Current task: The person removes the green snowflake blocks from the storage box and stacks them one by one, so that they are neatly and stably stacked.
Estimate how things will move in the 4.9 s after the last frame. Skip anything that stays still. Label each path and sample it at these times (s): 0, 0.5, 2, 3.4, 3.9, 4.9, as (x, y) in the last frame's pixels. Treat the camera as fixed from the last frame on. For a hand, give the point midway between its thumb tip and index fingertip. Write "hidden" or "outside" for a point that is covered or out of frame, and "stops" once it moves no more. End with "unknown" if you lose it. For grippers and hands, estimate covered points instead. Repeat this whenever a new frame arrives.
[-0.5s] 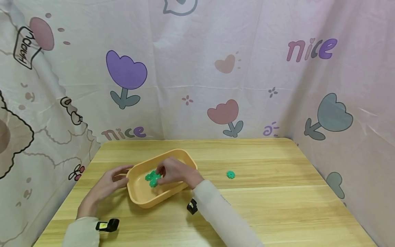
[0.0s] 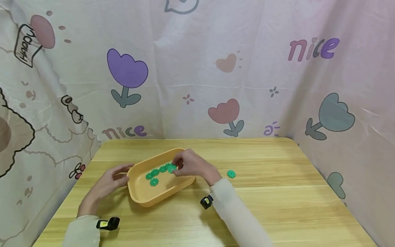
green snowflake block: (172, 168) (196, 164) (232, 172) stops
right hand: (168, 172) (194, 167) (230, 175) (229, 176) (229, 176) (214, 166)

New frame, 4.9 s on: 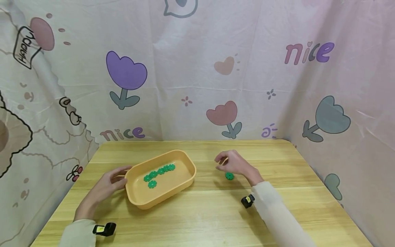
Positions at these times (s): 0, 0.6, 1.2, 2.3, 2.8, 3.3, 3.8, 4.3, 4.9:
green snowflake block: (172, 167) (172, 167) (172, 167) (172, 167) (172, 168) (172, 166) (175, 165) (194, 161) (218, 162)
right hand: (212, 167) (181, 166) (167, 167) (167, 170) (166, 171) (165, 170) (170, 166) (189, 164) (214, 166)

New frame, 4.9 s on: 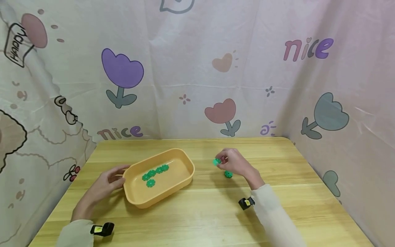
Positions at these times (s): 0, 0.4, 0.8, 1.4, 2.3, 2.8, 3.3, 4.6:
green snowflake block: (217, 161) (226, 166) (228, 170) (228, 172) stops
right hand: (213, 165) (222, 169) (225, 172) (225, 175) (224, 175) (224, 176) (224, 176) (209, 165)

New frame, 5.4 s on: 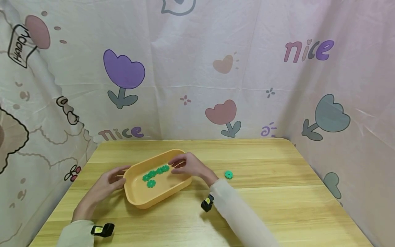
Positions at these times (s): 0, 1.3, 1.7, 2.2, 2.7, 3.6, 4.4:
green snowflake block: (166, 168) (166, 168) (166, 171) (163, 175) (163, 176) (159, 173) (172, 167)
right hand: (166, 169) (160, 171) (160, 173) (159, 176) (158, 177) (155, 176) (168, 170)

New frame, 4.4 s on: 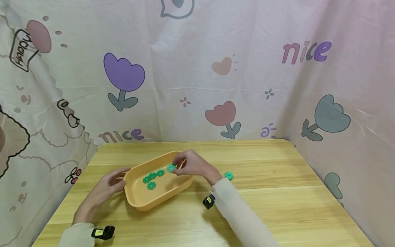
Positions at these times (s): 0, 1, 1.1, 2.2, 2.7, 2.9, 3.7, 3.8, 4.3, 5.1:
green snowflake block: (172, 168) (207, 165) (209, 166) (227, 171) (229, 172) stops
right hand: (168, 172) (205, 169) (207, 170) (225, 174) (226, 175) stops

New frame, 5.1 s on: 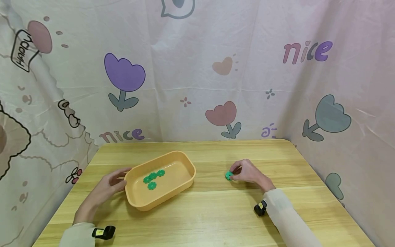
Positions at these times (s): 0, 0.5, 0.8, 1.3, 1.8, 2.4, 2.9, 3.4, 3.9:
right hand: (227, 177) (225, 172) (214, 167) (182, 168) (158, 175) (146, 186) (148, 189) stops

